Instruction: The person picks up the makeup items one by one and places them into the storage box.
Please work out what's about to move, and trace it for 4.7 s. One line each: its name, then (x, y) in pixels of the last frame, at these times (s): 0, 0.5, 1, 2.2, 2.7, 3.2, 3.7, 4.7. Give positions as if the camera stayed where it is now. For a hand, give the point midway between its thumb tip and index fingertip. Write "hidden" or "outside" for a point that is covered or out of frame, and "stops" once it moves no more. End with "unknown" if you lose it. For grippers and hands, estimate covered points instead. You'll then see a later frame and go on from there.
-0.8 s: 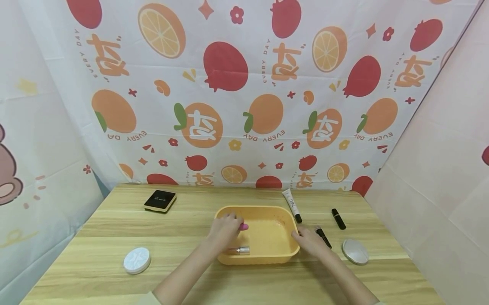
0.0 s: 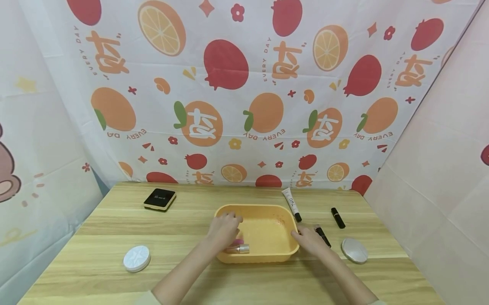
left hand: (226, 228) (226, 227) (224, 225) (215, 224) (213, 224) (211, 225) (207, 225) (181, 230)

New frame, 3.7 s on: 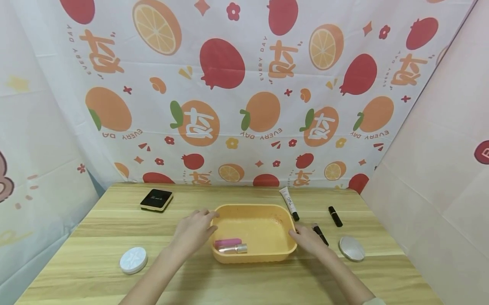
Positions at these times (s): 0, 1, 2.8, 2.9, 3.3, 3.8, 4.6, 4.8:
white round compact: (134, 259) (134, 259) hidden hidden hidden (150, 245) (155, 241) (157, 240)
left hand: (204, 225) (178, 231) unknown

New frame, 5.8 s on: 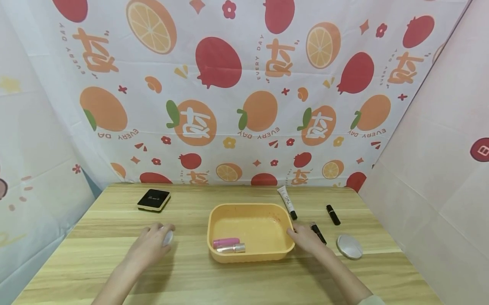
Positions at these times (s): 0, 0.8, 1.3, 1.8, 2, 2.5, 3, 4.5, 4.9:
white round compact: (167, 238) (175, 232) (178, 229) (186, 223) (189, 221) (194, 219) (198, 220) (210, 217) (211, 215)
left hand: (158, 239) (166, 231) (170, 230) (177, 224) (182, 222) (186, 219) (190, 221) (202, 217) (203, 216)

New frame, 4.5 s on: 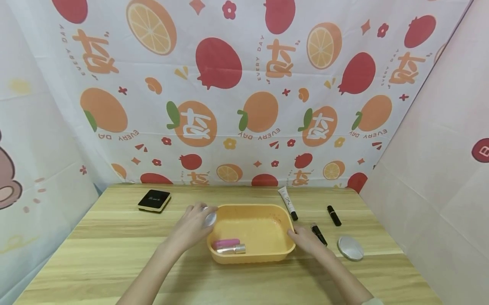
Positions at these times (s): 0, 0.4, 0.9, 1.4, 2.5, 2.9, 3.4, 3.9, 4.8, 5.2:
white round compact: (209, 219) (211, 217) (213, 218) (216, 217) (226, 218) (227, 219) (229, 222) (234, 226) stops
left hand: (201, 218) (203, 217) (204, 218) (208, 217) (218, 218) (219, 220) (220, 223) (221, 226) (218, 224) (214, 218)

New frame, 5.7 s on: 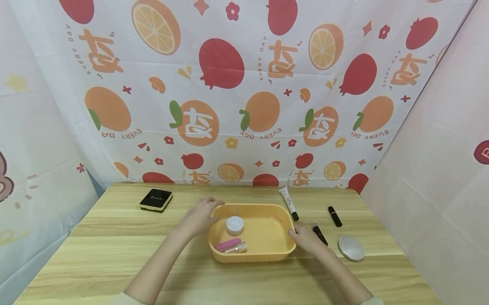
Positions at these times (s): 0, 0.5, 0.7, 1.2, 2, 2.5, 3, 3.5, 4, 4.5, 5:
left hand: (208, 212) (198, 204) (192, 202) (181, 201) (167, 203) (162, 203) (159, 198) (150, 201) (149, 202) (148, 206) (151, 203)

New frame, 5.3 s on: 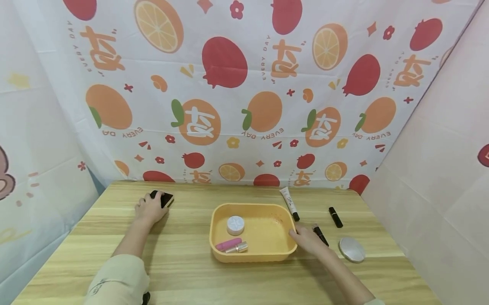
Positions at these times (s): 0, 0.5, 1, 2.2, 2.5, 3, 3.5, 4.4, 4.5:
black square compact with gold trim: (160, 200) (159, 203) (157, 205) (170, 207) (173, 206) (179, 204) (186, 203) (198, 206) (199, 207)
left hand: (150, 202) (150, 204) (154, 207) (164, 208) (166, 207) (174, 206) (180, 205) (194, 210) (195, 210)

